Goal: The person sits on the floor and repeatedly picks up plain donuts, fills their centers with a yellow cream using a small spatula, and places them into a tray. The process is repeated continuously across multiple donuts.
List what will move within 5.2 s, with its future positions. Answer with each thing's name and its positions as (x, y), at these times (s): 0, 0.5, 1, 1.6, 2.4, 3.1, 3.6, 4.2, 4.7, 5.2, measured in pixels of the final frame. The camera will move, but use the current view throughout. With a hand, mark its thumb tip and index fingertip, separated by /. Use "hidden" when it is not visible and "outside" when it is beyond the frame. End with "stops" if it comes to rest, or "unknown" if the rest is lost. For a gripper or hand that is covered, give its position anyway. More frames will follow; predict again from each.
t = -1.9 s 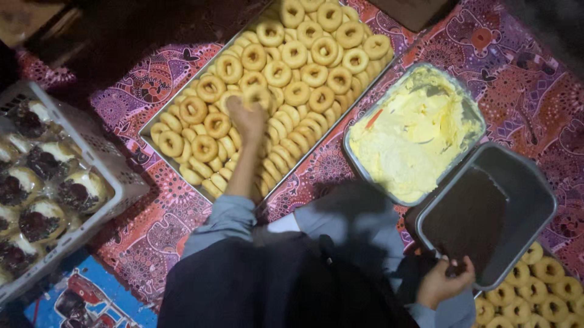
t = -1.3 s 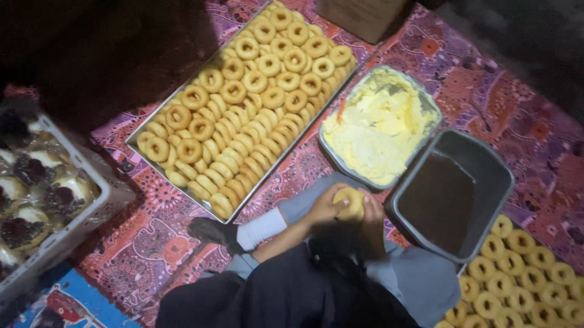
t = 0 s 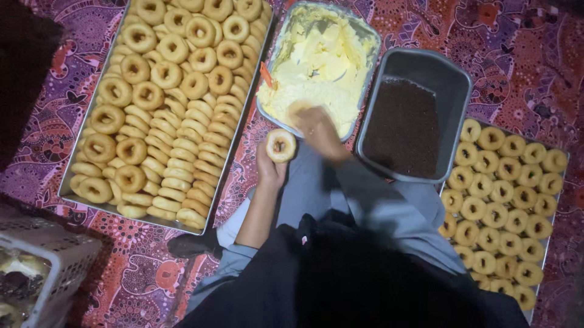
golden ring donut: (300, 111) (318, 106) (373, 125) (427, 128) (522, 304) (503, 304) (491, 304) stops
golden ring donut: (280, 146) (283, 142) (345, 139) (396, 114) (519, 310) hidden hidden hidden hidden hidden
golden ring donut: hidden hidden hidden hidden hidden hidden (170, 218) (274, 173) (278, 126) (272, 140)
golden ring donut: hidden hidden hidden hidden hidden hidden hidden (269, 186) (269, 151) (265, 147)
left hand: (263, 137)/(277, 131) (266, 140)/(279, 132) (333, 132)/(345, 129) (390, 111)/(392, 113) (368, 151)/(375, 141) (187, 194)/(156, 202) (180, 211)/(169, 216) (253, 171)/(260, 173) (252, 143)/(268, 137) (253, 141)/(267, 132)
right hand: (300, 131)/(298, 125) (304, 123)/(301, 117) (370, 140)/(374, 131) (433, 133)/(435, 125) (527, 303)/(526, 298) (513, 282)/(525, 292) (408, 182)/(418, 176) (283, 181)/(286, 164) (285, 138)/(281, 124) (284, 140)/(281, 131)

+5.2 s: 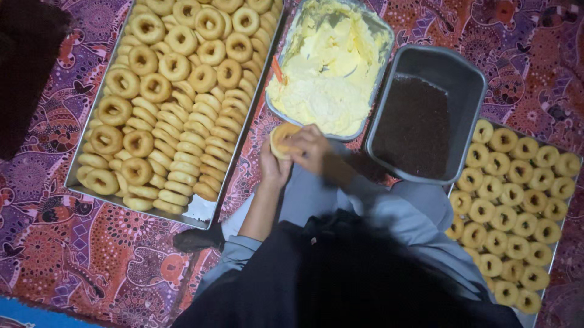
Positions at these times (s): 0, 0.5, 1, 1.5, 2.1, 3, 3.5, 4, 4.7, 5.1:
golden ring donut: (287, 138) (312, 109) (417, 138) (435, 135) (487, 212) hidden hidden (509, 304) stops
golden ring donut: (279, 145) (287, 143) (364, 135) (410, 134) hidden hidden hidden hidden hidden hidden
golden ring donut: hidden hidden hidden hidden hidden hidden (185, 187) (314, 132) (289, 114) (292, 103)
golden ring donut: hidden hidden hidden hidden hidden hidden hidden (280, 154) (280, 131) (280, 129)
left hand: (268, 138)/(282, 129) (269, 137)/(282, 128) (355, 130)/(362, 130) (401, 129)/(407, 129) (412, 137)/(413, 115) (203, 166)/(184, 169) (196, 175)/(177, 186) (271, 147)/(266, 144) (266, 123)/(278, 119) (265, 121)/(278, 115)
right hand: (300, 139)/(298, 130) (307, 129)/(304, 123) (415, 133)/(419, 129) (445, 147)/(451, 137) (496, 225)/(504, 221) (505, 255)/(515, 260) (404, 176)/(422, 169) (304, 139)/(310, 125) (300, 120)/(296, 113) (301, 118)/(299, 114)

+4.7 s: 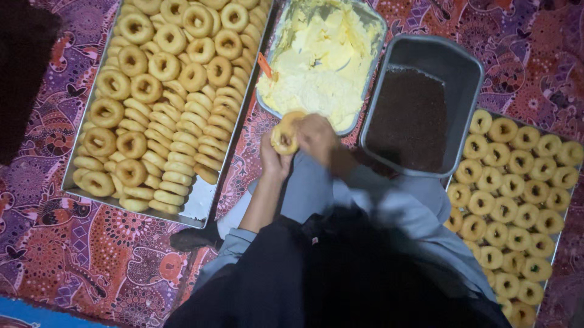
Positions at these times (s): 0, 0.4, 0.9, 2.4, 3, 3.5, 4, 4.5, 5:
golden ring donut: (294, 124) (297, 113) (330, 101) (461, 183) (471, 318) hidden hidden hidden hidden
golden ring donut: (285, 139) (285, 138) (288, 132) (442, 183) hidden hidden hidden hidden hidden
golden ring donut: hidden hidden hidden hidden hidden (200, 160) (257, 158) (293, 111) (309, 99)
golden ring donut: hidden hidden hidden hidden hidden hidden (256, 166) (277, 149) (283, 129)
left hand: (270, 132)/(282, 128) (269, 131)/(283, 124) (275, 132)/(286, 122) (407, 138)/(409, 117) (240, 163)/(237, 156) (215, 157)/(184, 155) (257, 168)/(242, 162) (261, 139)/(273, 135) (267, 121)/(282, 114)
right hand: (305, 130)/(300, 123) (306, 128)/(304, 124) (319, 111)/(318, 106) (445, 184)/(460, 179) (464, 313)/(466, 301) (479, 260)/(498, 264) (292, 165)/(289, 154) (295, 124)/(294, 110) (302, 116)/(301, 102)

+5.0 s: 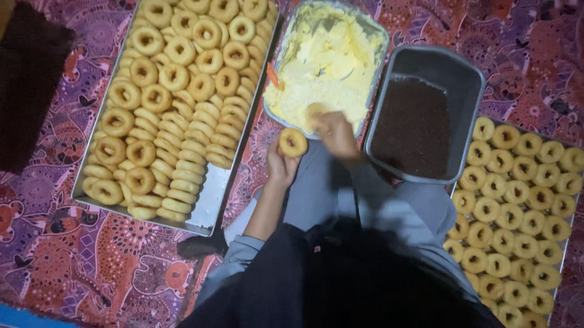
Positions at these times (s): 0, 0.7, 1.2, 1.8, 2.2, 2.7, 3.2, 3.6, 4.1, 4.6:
golden ring donut: (318, 115) (335, 103) (326, 107) (419, 140) (445, 142) (438, 130) (521, 318) outside (476, 325) (476, 325)
golden ring donut: (292, 143) (290, 137) (292, 139) (369, 141) (404, 135) (422, 136) hidden hidden hidden hidden
golden ring donut: hidden hidden hidden hidden hidden hidden hidden hidden (212, 156) (237, 156)
left hand: (276, 136)/(291, 129) (275, 138)/(284, 126) (277, 140)/(286, 130) (360, 141)/(368, 140) (399, 136)/(401, 132) (407, 133)/(415, 133) (343, 134)/(343, 127) (278, 149)/(279, 142) (219, 153)/(187, 153) (233, 165)/(221, 167)
right hand: (311, 131)/(310, 117) (321, 117)/(320, 106) (317, 118)/(318, 105) (401, 144)/(408, 138) (447, 144)/(448, 139) (448, 138)/(449, 131) (516, 326)/(526, 324) (494, 321)/(495, 310) (494, 307)/(504, 306) (370, 193)/(371, 185)

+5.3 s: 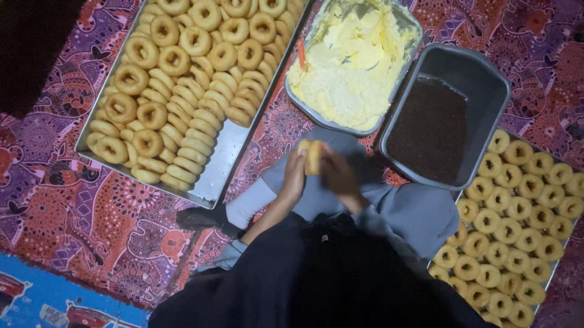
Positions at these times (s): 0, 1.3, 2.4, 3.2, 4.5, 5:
golden ring donut: (315, 158) (349, 89) (360, 118) (456, 129) outside hidden
golden ring donut: (304, 156) (306, 127) (333, 126) (422, 127) hidden hidden
left hand: (301, 151)/(307, 146) (287, 125)/(303, 117) (325, 126)/(335, 119) (413, 124)/(419, 127) (405, 180)/(405, 177) outside
right hand: (325, 162)/(325, 151) (335, 105)/(333, 93) (363, 135)/(365, 124) (450, 142)/(458, 134) outside (513, 311)/(514, 310)

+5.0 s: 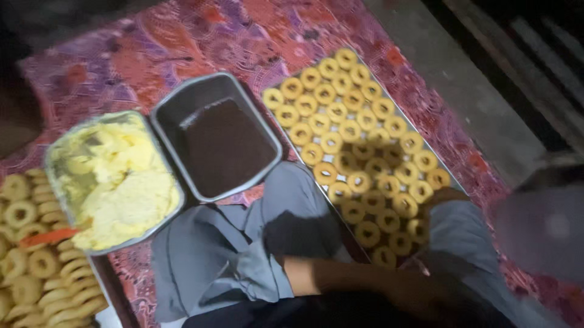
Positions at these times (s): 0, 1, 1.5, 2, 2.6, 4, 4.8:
golden ring donut: hidden hidden hidden hidden (107, 294) (112, 255) (112, 249)
golden ring donut: hidden hidden hidden hidden (108, 303) (134, 259) (128, 256)
left hand: (412, 266)/(425, 261) outside outside (170, 279)/(171, 266) (109, 298)/(104, 310) (112, 268)/(123, 248) (109, 267)/(117, 246)
right hand: (409, 174)/(410, 171) (349, 154)/(349, 142) (346, 152)/(342, 139) (268, 171)/(264, 161) (175, 228)/(168, 214) (126, 243)/(111, 241) (129, 242)/(126, 239)

